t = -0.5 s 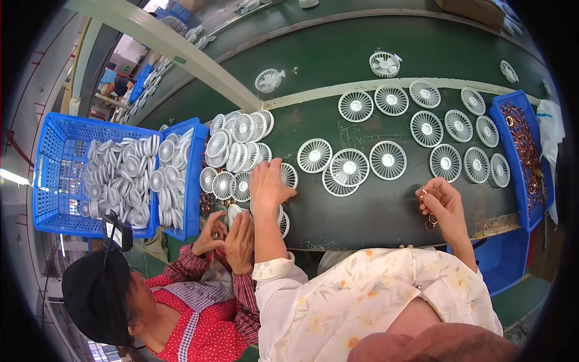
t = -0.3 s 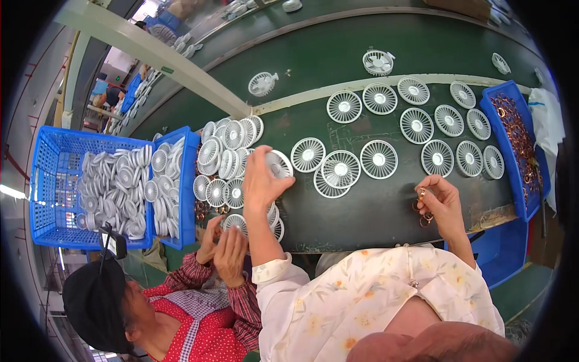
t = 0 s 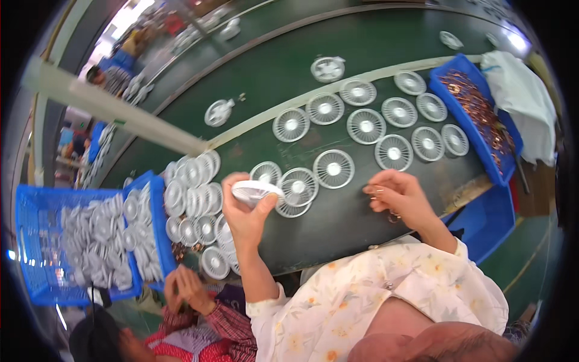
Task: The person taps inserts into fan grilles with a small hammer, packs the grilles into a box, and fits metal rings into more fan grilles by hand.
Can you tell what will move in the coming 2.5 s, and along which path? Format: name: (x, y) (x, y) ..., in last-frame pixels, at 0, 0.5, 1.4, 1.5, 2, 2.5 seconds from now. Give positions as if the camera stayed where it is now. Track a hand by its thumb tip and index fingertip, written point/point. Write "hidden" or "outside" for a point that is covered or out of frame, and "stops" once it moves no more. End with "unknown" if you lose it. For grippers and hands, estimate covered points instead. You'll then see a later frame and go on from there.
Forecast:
white round fan grille: (257, 191) (349, 188) (365, 193) (367, 197) (384, 210) (439, 186)
bunch of copper metal rings: (390, 211) (371, 189) hidden hidden hidden (394, 207)
left hand: (275, 195)/(246, 179) (332, 185)/(342, 182) (355, 194)/(361, 188) (355, 194)/(362, 191) (378, 212)/(378, 201) (388, 210)/(380, 182)
right hand: (376, 189)/(370, 183) (372, 197)/(366, 180) (370, 203)/(369, 191) (370, 206)/(370, 195) (386, 209)/(380, 189) (437, 194)/(440, 186)

